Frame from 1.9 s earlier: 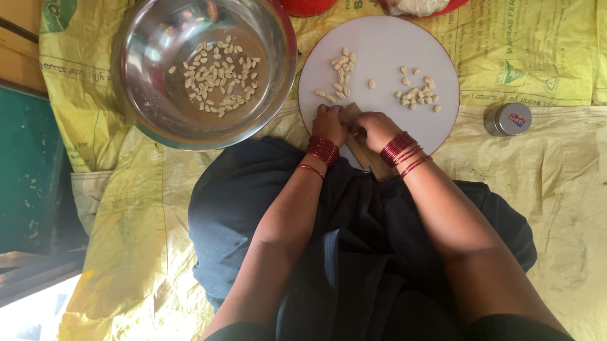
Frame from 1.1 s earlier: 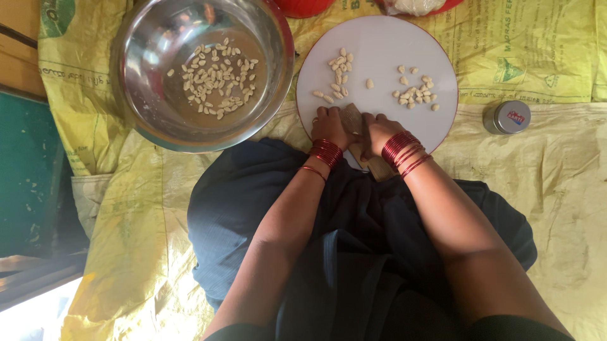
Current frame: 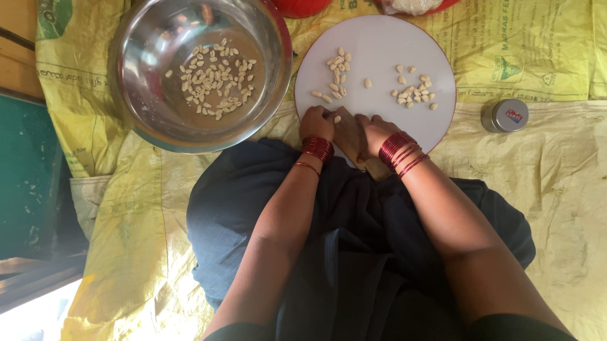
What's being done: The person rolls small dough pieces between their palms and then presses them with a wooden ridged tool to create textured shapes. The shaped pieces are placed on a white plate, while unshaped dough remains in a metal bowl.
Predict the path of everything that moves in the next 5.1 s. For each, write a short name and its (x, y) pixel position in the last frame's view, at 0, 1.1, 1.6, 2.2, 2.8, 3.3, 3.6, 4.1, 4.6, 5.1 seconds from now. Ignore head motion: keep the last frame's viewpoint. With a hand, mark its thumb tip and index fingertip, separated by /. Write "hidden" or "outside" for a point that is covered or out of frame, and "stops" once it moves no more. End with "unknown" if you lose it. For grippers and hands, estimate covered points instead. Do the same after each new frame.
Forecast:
small dough piece: (338, 119) (324, 102) (324, 103) (324, 103) (324, 103) (324, 103) (324, 103) (324, 103) hidden hidden
small dough piece: hidden hidden hidden hidden hidden hidden hidden hidden (347, 113) (331, 111)
left hand: (335, 113)/(327, 116) (331, 117)/(327, 114) (333, 116)/(328, 116) (312, 82)/(353, 80) (304, 84)/(363, 74) (307, 81)/(365, 68) (311, 82)/(367, 67) (319, 82)/(375, 71) (311, 81)/(366, 68) (285, 78)/(341, 58)
right hand: (359, 164)/(357, 115) (361, 141)/(363, 111) (396, 111)/(400, 102) (347, 120)/(341, 110) (347, 141)/(329, 110) (347, 142)/(349, 102) (352, 148)/(334, 113) (353, 136)/(349, 99) (350, 138)/(354, 95) (341, 135)/(336, 97)

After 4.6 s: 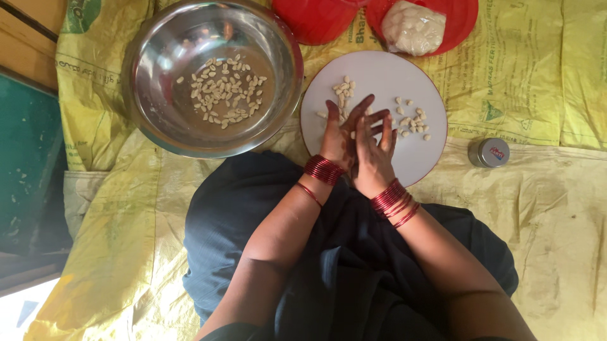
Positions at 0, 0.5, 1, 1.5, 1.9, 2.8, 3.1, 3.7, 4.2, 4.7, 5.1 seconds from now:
small dough piece: (353, 134) (338, 131) hidden hidden hidden (343, 124) hidden hidden hidden hidden hidden
left hand: (324, 103)/(372, 98) (300, 97)/(350, 86) (290, 95)/(340, 83) (297, 96)/(346, 86) (324, 105)/(372, 100) (303, 96)/(351, 86) (326, 108)/(372, 104) (322, 105)/(369, 101) (326, 108)/(371, 106) (316, 104)/(363, 99) (299, 97)/(348, 85)
right hand: (352, 158)/(363, 119) (344, 155)/(346, 119) (338, 164)/(331, 126) (343, 172)/(334, 131) (356, 162)/(355, 118) (345, 171)/(340, 129) (355, 161)/(349, 122) (353, 165)/(346, 123) (358, 159)/(356, 118) (356, 160)/(354, 119) (343, 163)/(339, 128)

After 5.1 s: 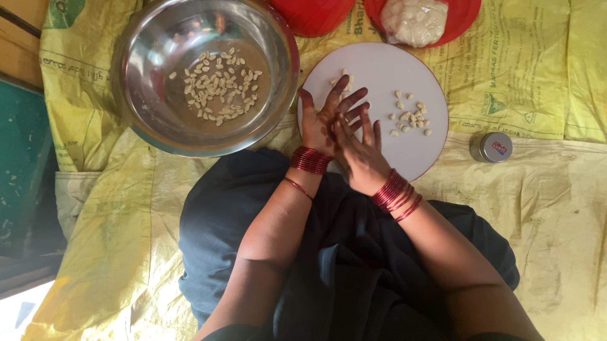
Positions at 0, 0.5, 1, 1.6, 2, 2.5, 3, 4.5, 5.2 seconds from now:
small dough piece: hidden hidden (357, 142) (348, 148) (348, 147) (347, 146) (346, 144) (330, 124) (331, 114)
left hand: (296, 89)/(347, 76) (309, 96)/(356, 88) (306, 92)/(335, 93) (343, 129)/(322, 117) (360, 147)/(323, 123) (356, 150)/(325, 123) (352, 148)/(331, 129) (333, 135)/(325, 132) (334, 137)/(332, 120)
right hand: (342, 157)/(338, 121) (352, 155)/(337, 125) (356, 146)/(358, 122) (352, 163)/(366, 119) (349, 183)/(368, 132) (349, 182)/(372, 132) (349, 183)/(366, 141) (348, 184)/(364, 139) (348, 174)/(365, 139)

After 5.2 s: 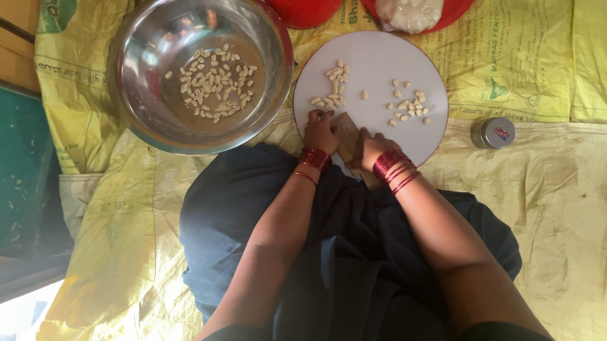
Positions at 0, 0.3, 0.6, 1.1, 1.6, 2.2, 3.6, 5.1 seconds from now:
small dough piece: (392, 122) (379, 125) (364, 128) (338, 135) (341, 134) (345, 133) (350, 126) (354, 122)
left hand: (334, 130)/(332, 114) (337, 130)/(334, 118) (336, 128)/(332, 120) (307, 99)/(350, 93) (305, 99)/(349, 88) (308, 95)/(358, 83) (308, 89)/(367, 73) (308, 86)/(367, 73)
right hand: (348, 168)/(365, 131) (384, 128)/(392, 118) (381, 127)/(382, 123) (342, 135)/(339, 129) (344, 142)/(341, 134) (357, 132)/(351, 126) (363, 127)/(359, 122) (365, 124)/(361, 118)

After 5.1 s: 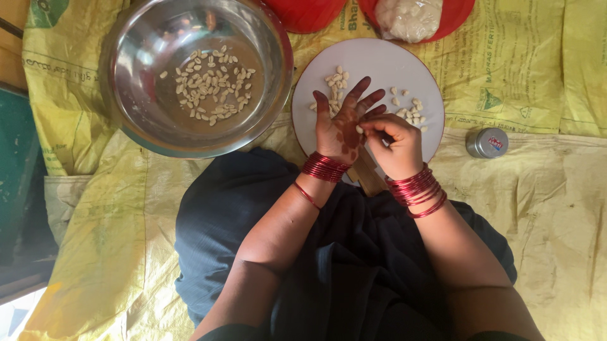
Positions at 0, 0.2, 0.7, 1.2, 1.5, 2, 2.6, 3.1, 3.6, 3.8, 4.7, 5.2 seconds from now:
wooden ridged board: (362, 166) (362, 166) (362, 166) (362, 166) (356, 157) stops
small dough piece: (359, 129) (354, 134) (358, 140) (351, 136) (349, 138) (347, 141) (345, 143) (342, 141) (336, 134) (333, 131) (334, 120) (325, 120)
left hand: (311, 91)/(370, 80) (311, 93)/(367, 80) (326, 93)/(385, 88) (341, 82)/(352, 79) (344, 132)/(332, 125) (355, 146)/(322, 124) (353, 149)/(327, 125) (346, 141)/(327, 125) (334, 129)/(323, 126) (331, 126)/(322, 126) (326, 120)/(317, 124) (324, 131)/(325, 121)
right hand: (368, 131)/(364, 125) (364, 136)/(359, 130) (362, 141)/(368, 132) (353, 137)/(358, 134) (349, 145)/(348, 138) (351, 181)/(368, 131) (351, 181)/(361, 134) (350, 182)/(359, 138) (349, 182)/(359, 138) (349, 182)/(358, 140) (349, 183)/(358, 133) (348, 181)/(357, 133)

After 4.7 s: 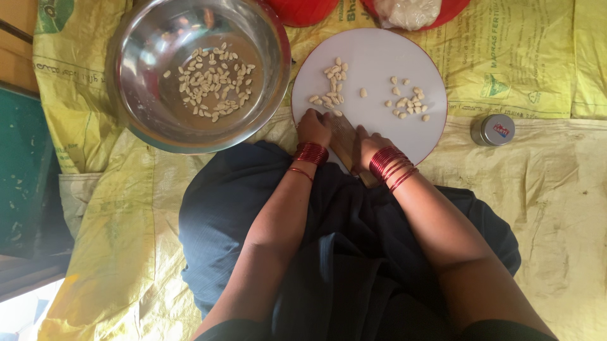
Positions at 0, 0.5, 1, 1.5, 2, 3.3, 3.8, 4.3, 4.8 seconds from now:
small dough piece: (338, 113) (328, 113) (326, 102) stops
small dough piece: (389, 103) (389, 103) (389, 103) (386, 107) hidden (343, 133) (339, 128) (336, 119) (334, 110)
left hand: (329, 113)/(321, 117) (327, 125)/(328, 114) (328, 130)/(334, 110) (330, 128)/(330, 116) (329, 126)/(327, 116) (348, 137)/(328, 115) (340, 123)/(327, 117) (339, 119)/(326, 122) (332, 123)/(325, 120)
right hand: (351, 176)/(361, 125) (351, 174)/(360, 125) (356, 147)/(368, 118) (383, 121)/(379, 115) (346, 139)/(341, 131) (352, 176)/(361, 129) (353, 176)/(361, 125) stops

